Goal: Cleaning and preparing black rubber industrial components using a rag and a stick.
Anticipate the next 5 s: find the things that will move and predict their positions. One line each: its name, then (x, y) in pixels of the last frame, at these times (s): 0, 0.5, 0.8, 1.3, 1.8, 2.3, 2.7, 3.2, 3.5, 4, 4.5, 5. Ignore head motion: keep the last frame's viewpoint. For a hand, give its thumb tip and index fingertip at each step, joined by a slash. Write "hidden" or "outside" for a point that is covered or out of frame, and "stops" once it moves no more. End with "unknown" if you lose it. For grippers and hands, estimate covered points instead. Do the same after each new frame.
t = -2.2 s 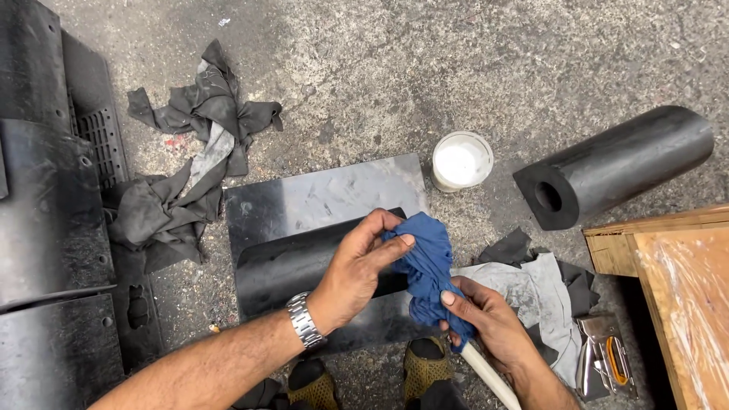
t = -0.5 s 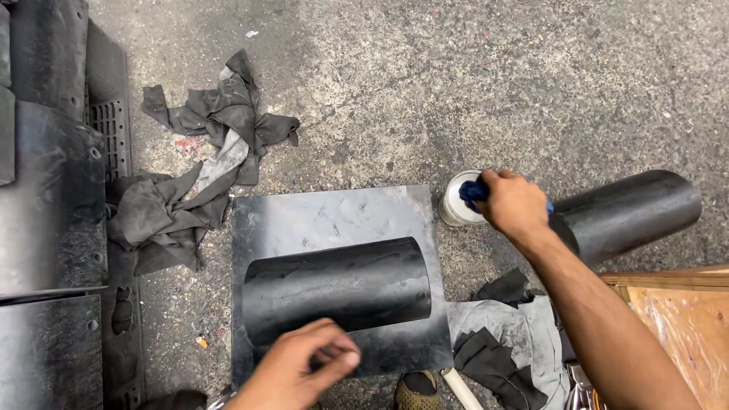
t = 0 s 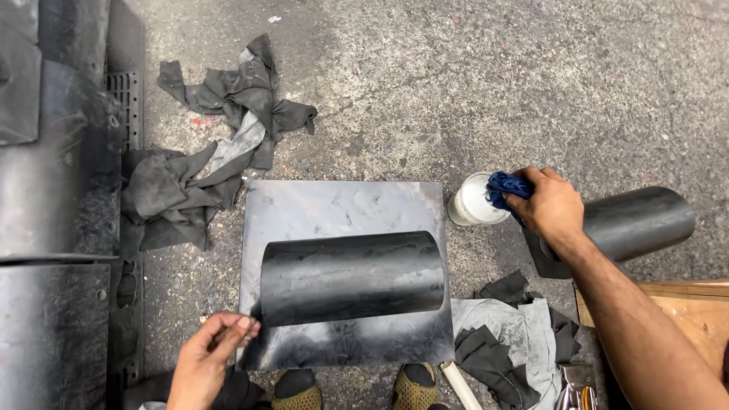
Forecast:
blue rag: (508, 189) (526, 206) (480, 235) (373, 262) (382, 268) (340, 280) (301, 313) (337, 261) (292, 305) (278, 319) (255, 334) (316, 292)
black D-shaped rubber bumper: (352, 277) (352, 277) (352, 277) (352, 277) (352, 289) (356, 282) (363, 298) (347, 279) (350, 272) (343, 262) (344, 273) (333, 284)
left hand: (241, 326)/(250, 323) (251, 330)/(260, 329) (256, 323)/(262, 320) (210, 311)/(231, 312) (233, 316)/(268, 308) (246, 307)/(263, 286) (267, 304)/(281, 291) (243, 280)/(258, 279) (242, 286)/(264, 286) (259, 312)/(272, 298) (242, 313)/(258, 297) (231, 291)/(271, 289)
right hand: (505, 201)/(517, 177) (536, 200)/(513, 191) (482, 242)/(456, 218) (338, 285)/(342, 267) (372, 287)/(371, 271) (332, 316)/(330, 293) (307, 326)/(308, 305) (343, 290)/(332, 272) (288, 328)/(287, 309) (308, 322)/(315, 300) (293, 346)/(279, 314) (337, 309)/(324, 284)

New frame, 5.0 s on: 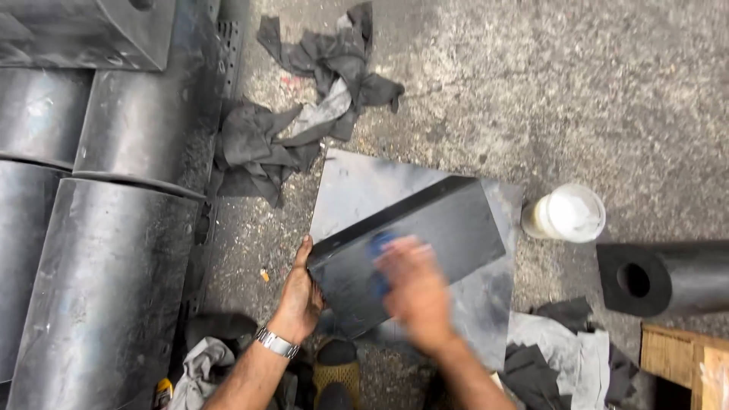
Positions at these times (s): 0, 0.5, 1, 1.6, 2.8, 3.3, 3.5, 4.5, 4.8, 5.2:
blue rag: (385, 257) (427, 236) (437, 243) (482, 206) (450, 286) (374, 247) (350, 278) (518, 321) (506, 328) (491, 348)
black D-shaped rubber bumper: (407, 253) (403, 251) (401, 251) (415, 238) (408, 251) (411, 252) (405, 245) (439, 328) (455, 347) (449, 335)
left hand: (307, 236)/(341, 244) (339, 265)/(336, 255) (321, 252)/(341, 252) (325, 250)/(339, 241) (334, 291)/(333, 270) (313, 260)/(323, 256) (292, 280)/(306, 297) outside/(439, 362) outside/(454, 378) outside/(448, 370)
right hand: (401, 278)/(395, 251) (420, 260)/(419, 238) (442, 255)/(452, 233) (467, 219)/(468, 199) (447, 290)/(466, 282) (391, 262)/(400, 236) (359, 292)/(360, 266) (513, 333)/(546, 300) (498, 323)/(532, 311) (491, 340)/(521, 333)

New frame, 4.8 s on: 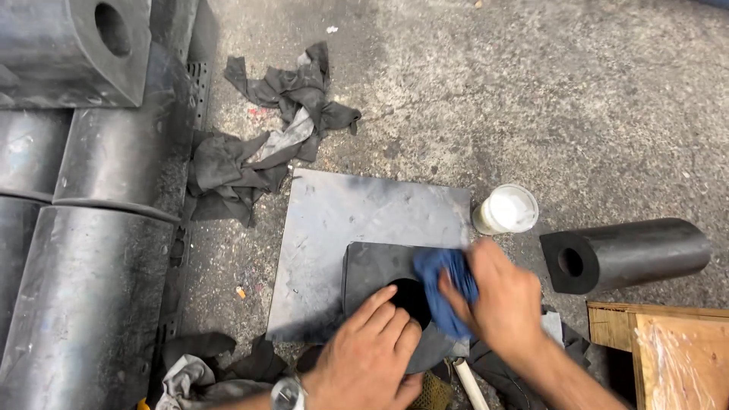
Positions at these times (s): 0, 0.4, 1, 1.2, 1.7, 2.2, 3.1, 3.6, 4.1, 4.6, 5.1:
blue rag: (444, 285) (435, 304) (383, 242) (388, 250) (411, 204) (322, 213) (408, 251) (361, 236) (466, 336) (399, 309) (524, 349)
black D-shaped rubber bumper: (404, 302) (399, 292) (370, 288) (369, 288) (363, 283) (360, 277) (388, 278) (375, 279) (389, 279) (347, 224) (423, 296)
left hand: (416, 380)/(407, 330) (423, 364)/(402, 324) (413, 343)/(376, 306) (408, 349)/(372, 313) (351, 363)/(342, 297) (392, 335)/(376, 287) (343, 314)/(378, 289) (418, 357)/(389, 301) (418, 359)/(394, 290) (341, 223)/(317, 192) (325, 228)/(338, 230)
right hand: (439, 283)/(461, 268) (435, 298)/(457, 287) (378, 232)/(405, 221) (379, 265)/(403, 248) (413, 195)/(441, 194) (318, 215)/(338, 203) (397, 263)/(418, 249) (356, 261)/(363, 232) (455, 320)/(458, 312) (411, 275)/(393, 278) (522, 340)/(508, 314)

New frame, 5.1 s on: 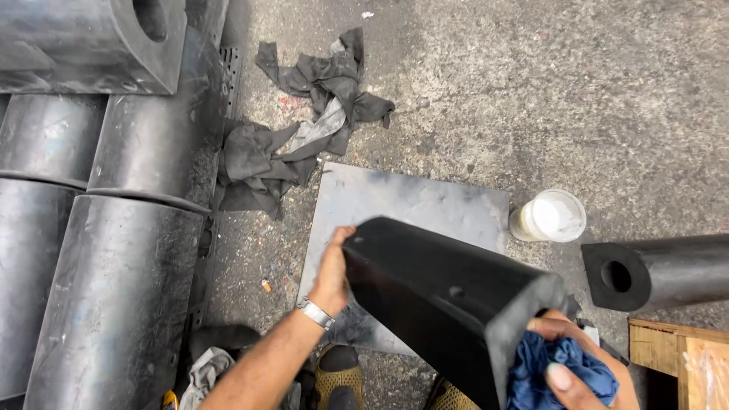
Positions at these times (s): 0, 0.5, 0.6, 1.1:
blue rag: (552, 370) (526, 331) (491, 316) (390, 231)
left hand: (344, 228)/(357, 231) (437, 370)/(383, 243) (435, 364)/(388, 242) (421, 335)/(376, 241)
right hand: (552, 360)/(535, 330) (535, 300)/(515, 294) (505, 315)/(509, 295) (386, 223)/(415, 217)

